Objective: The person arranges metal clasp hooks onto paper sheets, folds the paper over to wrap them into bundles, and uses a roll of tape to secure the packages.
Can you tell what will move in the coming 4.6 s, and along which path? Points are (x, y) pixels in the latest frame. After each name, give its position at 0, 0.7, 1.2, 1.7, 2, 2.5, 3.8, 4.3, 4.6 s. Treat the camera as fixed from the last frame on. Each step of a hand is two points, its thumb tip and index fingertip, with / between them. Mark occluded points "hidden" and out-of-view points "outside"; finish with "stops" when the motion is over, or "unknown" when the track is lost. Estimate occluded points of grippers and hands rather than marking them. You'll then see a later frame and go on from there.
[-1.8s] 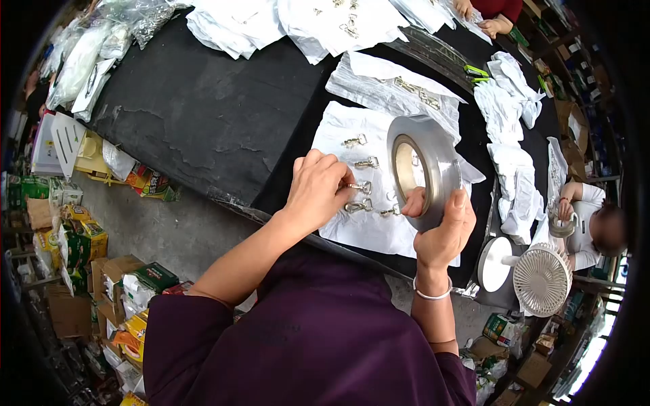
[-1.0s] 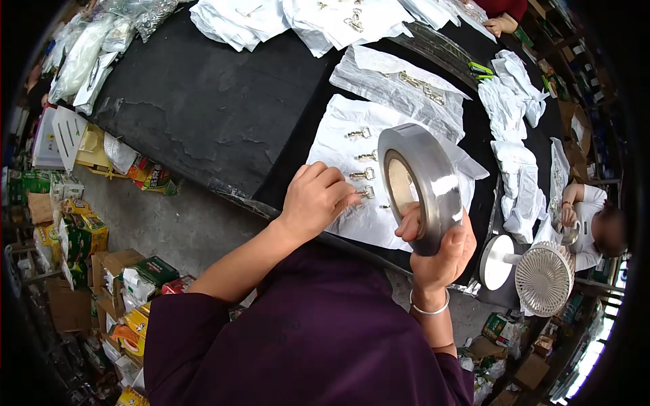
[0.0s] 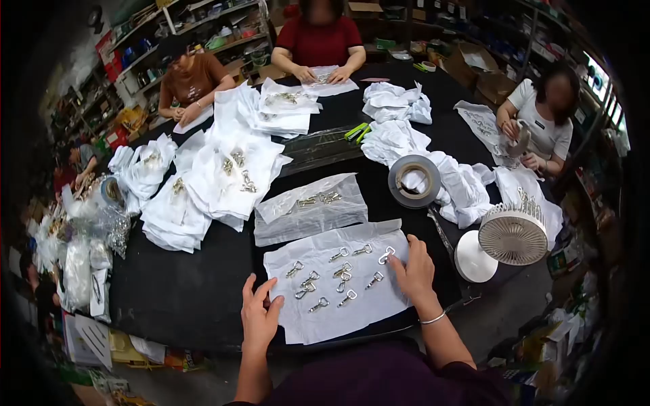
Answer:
white paper sheet with clasps: (338, 280) (269, 283) (227, 280) stops
left hand: (283, 302)/(276, 281) (217, 288)/(212, 271) (151, 280)/(143, 267) outside/(159, 377) (135, 378)/(110, 340) (107, 388)/(82, 348) (114, 389)/(78, 342) (120, 396)/(82, 349) (123, 384)/(87, 331)
right hand: (392, 258)/(409, 239) (321, 265)/(315, 258) (265, 269)/(261, 253) unknown

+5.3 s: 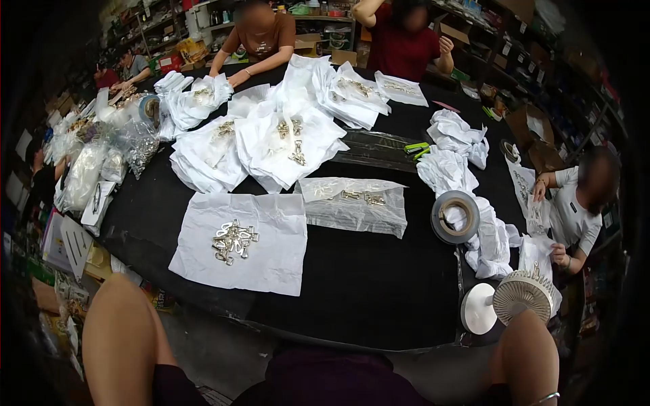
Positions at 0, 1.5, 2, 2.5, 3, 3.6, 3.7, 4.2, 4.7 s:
roll of clear tape: (455, 216) (455, 216) (455, 216) (455, 216) (455, 216) (454, 214) (456, 214) (438, 247) (420, 246)
white paper sheet with clasps: (241, 243) (241, 243) (241, 243) (241, 243) (241, 243) (241, 243) (241, 243) (227, 232) (229, 232)
translucent paper sheet with clasps: (352, 204) (352, 204) (352, 204) (354, 204) (366, 275) (356, 276) stops

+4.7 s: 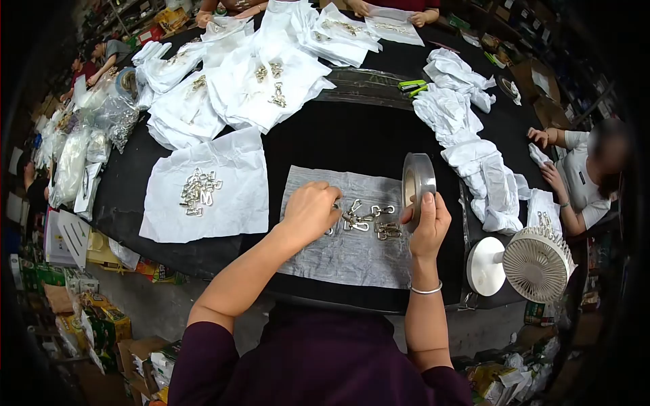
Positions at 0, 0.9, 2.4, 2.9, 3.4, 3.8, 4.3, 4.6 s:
roll of clear tape: (418, 189) (319, 184) (366, 177) (360, 179) (329, 205) (395, 166) (402, 163) (352, 174)
metal clasp hook: hidden hidden hidden hidden hidden (351, 207) (365, 197) hidden
left hand: (334, 204)/(336, 195) (318, 207)/(315, 203) (323, 231)/(329, 226) (310, 232)/(308, 229) (310, 228)/(305, 225) (335, 204)/(338, 197) (353, 198)/(350, 195) (348, 198)/(342, 196)
right hand: (428, 194)/(412, 200) (338, 179)/(332, 197) (387, 171)/(368, 184) (381, 183)/(362, 191) (341, 214)/(329, 215) (408, 163)/(391, 180) (417, 159)/(401, 178) (367, 181)/(359, 197)

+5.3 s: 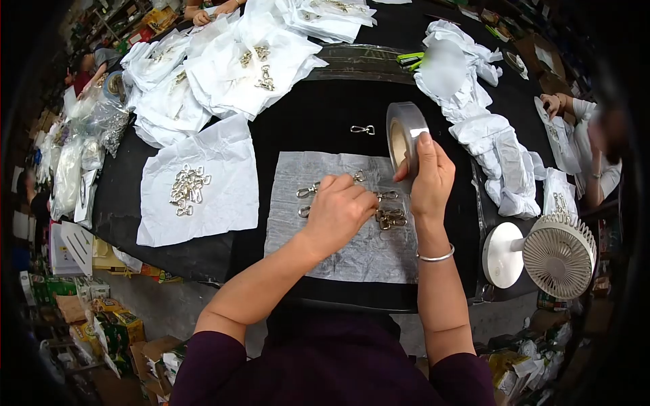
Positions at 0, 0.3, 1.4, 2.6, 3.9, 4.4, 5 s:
roll of clear tape: (407, 140) (402, 137) (424, 139) (410, 141) (374, 209) (405, 214) (477, 207)
left hand: (369, 200)/(368, 197) (346, 201)/(347, 194) (391, 196)/(396, 191) (369, 214)/(375, 205) (347, 222)/(347, 218) (367, 234)/(376, 220) (365, 218)/(362, 212)
right hand: (422, 136)/(406, 158) (414, 145)/(399, 165) (445, 132)/(430, 155) (435, 141)/(415, 161) (379, 237)/(373, 245) (420, 234)/(407, 241) (498, 221)/(473, 228)

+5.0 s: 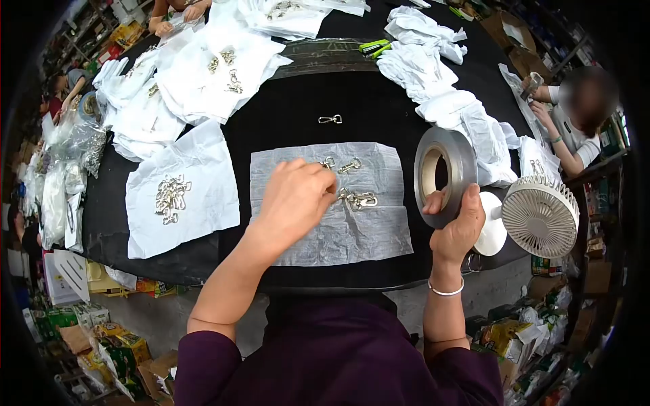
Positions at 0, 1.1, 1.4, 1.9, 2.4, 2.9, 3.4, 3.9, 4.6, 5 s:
roll of clear tape: (445, 177) (425, 233) (422, 170) (418, 226) (429, 210) (407, 199) (439, 157) stops
metal clasp hook: hidden (384, 179) (370, 186) stops
left hand: (339, 201)/(335, 195) (370, 193)/(376, 190) (354, 189)/(356, 190) (370, 208)/(372, 208) (362, 222)/(362, 223) (357, 219)/(356, 219) (323, 117)/(319, 116) (362, 129)/(358, 127) unknown
right hand: (467, 187)/(444, 197) (473, 225)/(440, 238) (450, 190)/(420, 196) (438, 239)/(415, 235) (454, 238)/(425, 230) (436, 230)/(407, 223) (413, 163)/(422, 148) outside unknown

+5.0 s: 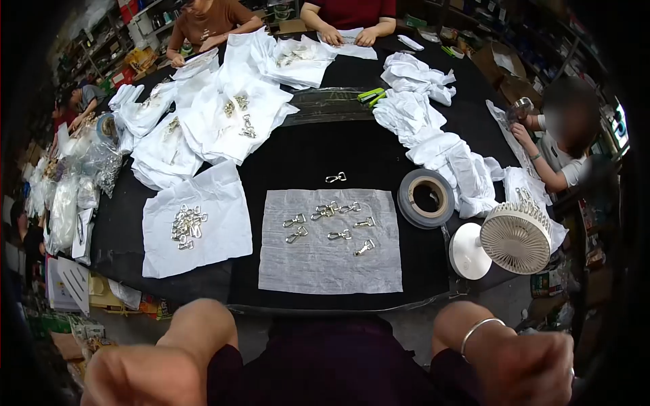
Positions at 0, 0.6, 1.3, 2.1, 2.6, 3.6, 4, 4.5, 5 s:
translucent paper sheet with clasps: (330, 241) (328, 232) (333, 234) (240, 215) (201, 218) stops
folded white paper bundle: hidden hidden hidden hidden (437, 149) (335, 233) (334, 238) (350, 228) (357, 227)
left hand: outside (272, 234)/(281, 209) (274, 238)/(281, 214) (165, 218)/(165, 205) (176, 252)/(174, 242) (315, 240)/(320, 231) (283, 228)/(280, 220) (312, 248)/(321, 241) (339, 201)/(338, 192)
right hand: (529, 377)/(503, 369) (377, 200)/(386, 190) (386, 234)/(401, 233) (274, 190)/(272, 174) (425, 151)/(426, 138) (354, 254)/(367, 238) (320, 223)/(309, 217) (374, 238)/(376, 240) (360, 278)/(355, 265)

